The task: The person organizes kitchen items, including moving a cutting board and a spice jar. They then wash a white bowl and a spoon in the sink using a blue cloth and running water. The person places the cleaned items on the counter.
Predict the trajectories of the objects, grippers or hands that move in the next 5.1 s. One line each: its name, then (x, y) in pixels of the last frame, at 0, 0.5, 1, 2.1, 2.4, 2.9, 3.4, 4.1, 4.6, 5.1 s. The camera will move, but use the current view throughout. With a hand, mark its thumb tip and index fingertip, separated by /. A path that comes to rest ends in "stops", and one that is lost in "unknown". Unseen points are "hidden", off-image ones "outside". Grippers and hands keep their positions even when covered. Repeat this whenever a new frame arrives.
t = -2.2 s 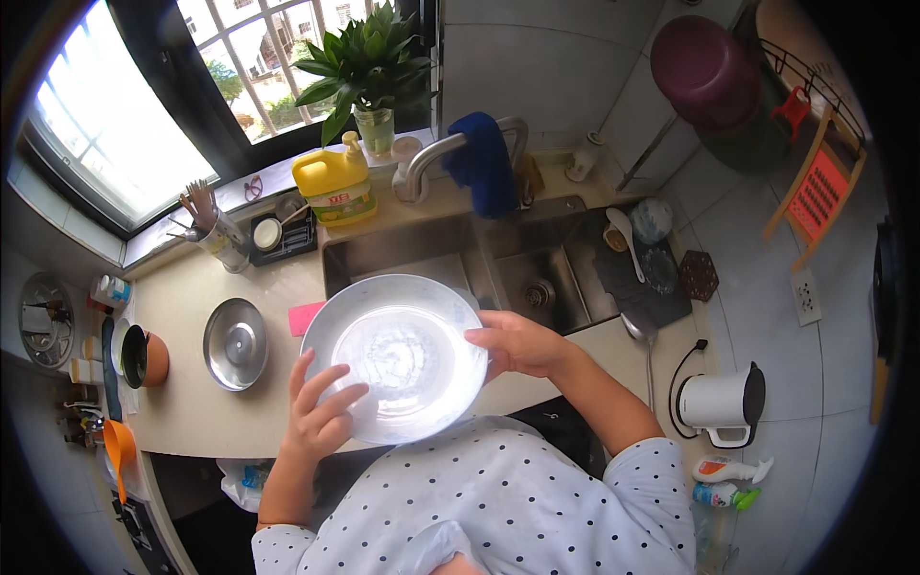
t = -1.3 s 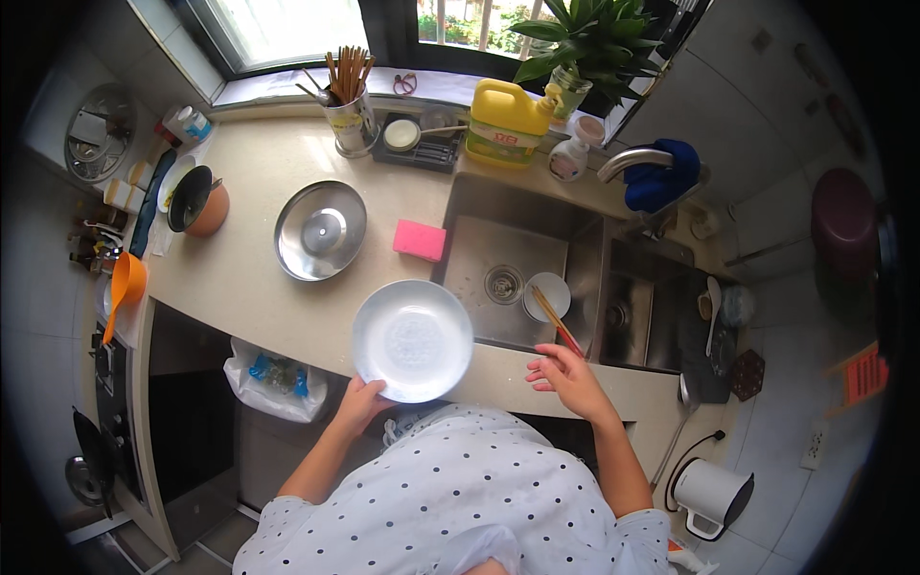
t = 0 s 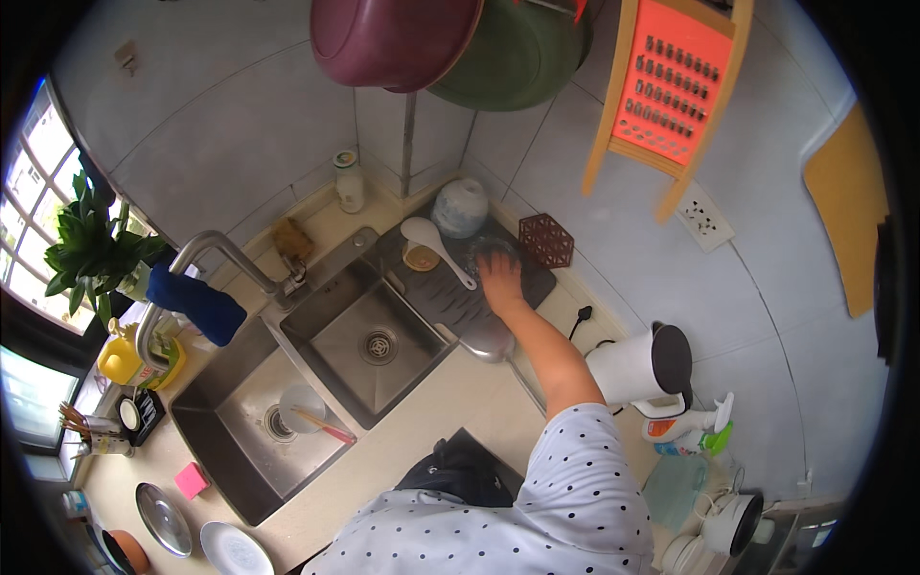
clear scalloped glass dish: (494, 259) (497, 258) (512, 254) (458, 397) stops
dark red hexagonal trivet: (546, 240) (546, 240) (546, 240) (546, 240) (545, 240) (541, 224) (514, 264) (564, 346) (671, 506) (677, 466)
left hand: (289, 541)/(276, 528) (299, 543)/(286, 532) (311, 574)/(300, 563) (301, 551)/(293, 543) (305, 543)/(298, 535) (310, 547)/(305, 542) (309, 557)/(305, 552) (282, 513)/(280, 506) (329, 501)/(328, 493) (404, 542)/(399, 534)
right hand: (488, 281)/(480, 258) (483, 277)/(468, 259) (531, 260)/(536, 232) (485, 362)/(494, 360) (554, 261)/(567, 255) (548, 251)/(554, 255) (528, 289)/(535, 291) (582, 389)/(581, 380) (662, 506)/(660, 503) (670, 478)/(668, 481)

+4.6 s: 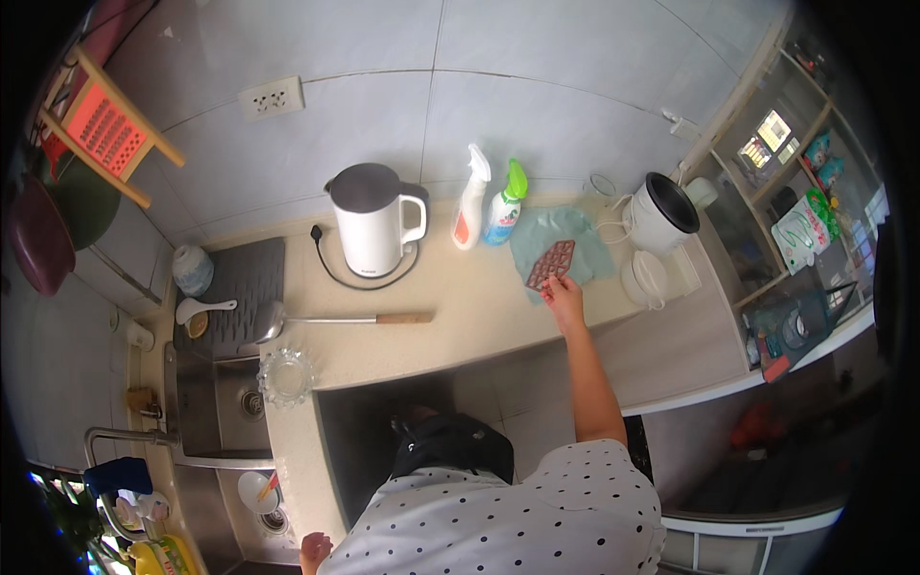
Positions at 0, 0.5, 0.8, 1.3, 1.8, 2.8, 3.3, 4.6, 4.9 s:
dark red hexagonal trivet: (551, 266) (542, 232) (545, 222) (532, 210) (535, 207) (522, 204) (522, 204) hidden hidden
white rice paddle: (201, 308) (201, 308) (201, 308) (201, 308) (201, 308) (201, 308) (198, 311) (165, 453) (141, 361)
small cream saucer: (197, 323) (197, 323) (197, 323) (197, 323) (197, 323) (197, 323) (197, 323) (277, 460) (301, 542)
left hand: (324, 532)/(320, 529) (395, 509)/(388, 507) (396, 494)/(387, 492) (401, 491)/(391, 489) (411, 495)/(399, 494) (378, 560)/(374, 556) (395, 572)/(391, 571) (206, 495)/(202, 491) (250, 556)/(251, 555)
right hand: (545, 274)/(541, 274) (547, 249)/(550, 251) (558, 236)/(559, 237) (545, 210)/(547, 205) (559, 202)/(563, 193) (235, 311)/(229, 309) (226, 306)/(220, 299) (185, 451)/(201, 470) (162, 375)/(158, 374)

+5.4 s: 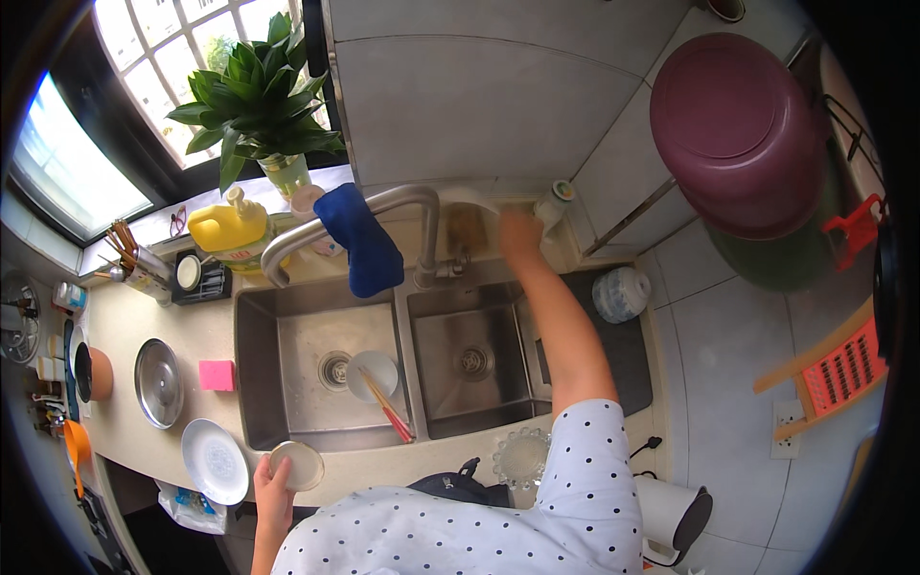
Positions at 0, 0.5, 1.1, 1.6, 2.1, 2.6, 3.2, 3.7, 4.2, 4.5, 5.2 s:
white rice paddle: (486, 203) (520, 281) (417, 381) (254, 390) (93, 231) (117, 242) (113, 256) (132, 273) (120, 276) stops
small cream saucer: (296, 466) (301, 463) (285, 442) (239, 458) (236, 465) (208, 462) (186, 456) (171, 462) (182, 461) (175, 453) (175, 453)
brown scrubbing cloth: (464, 229) (469, 305) (452, 303) stops
left hand: (286, 460)/(287, 455) (293, 454)/(292, 456) (251, 454)/(267, 434) (199, 462)/(214, 447) (204, 467)/(211, 452) (191, 464)/(195, 449) (180, 459)/(183, 444) (178, 467)/(176, 457) (184, 466)/(172, 456) (153, 447)/(148, 443) (160, 433)/(153, 427)
right hand: (507, 224)/(507, 223) (561, 299)/(564, 297) (465, 399)/(458, 397) (272, 414)/(270, 411) (90, 257)/(95, 250) (116, 243)/(124, 241) (118, 240)/(124, 239) (144, 262)/(149, 255) (315, 412)/(321, 393) (491, 408)/(497, 393) (594, 312)/(600, 277)

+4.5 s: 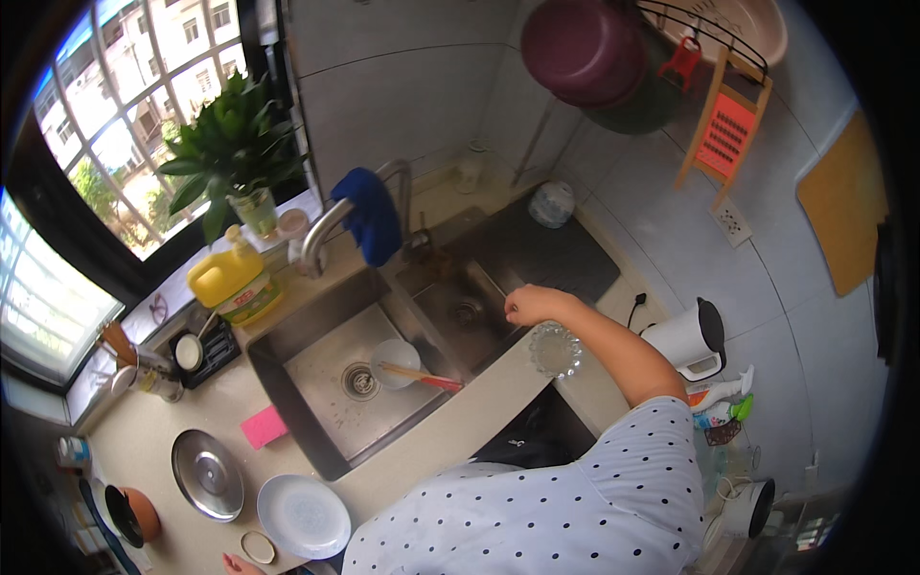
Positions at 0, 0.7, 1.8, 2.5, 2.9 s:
stack of blue and white bowls: (552, 204) (559, 208) (556, 197) (554, 253) (449, 394)
left hand: (228, 552)/(221, 551) (258, 466)/(246, 466) (285, 446)/(280, 441) (411, 390)/(402, 368) (445, 430)/(402, 395)
right hand: (512, 318)/(508, 308) (542, 232)/(535, 203) (545, 210)/(539, 190) (576, 260)/(561, 234) (482, 380)/(441, 348)

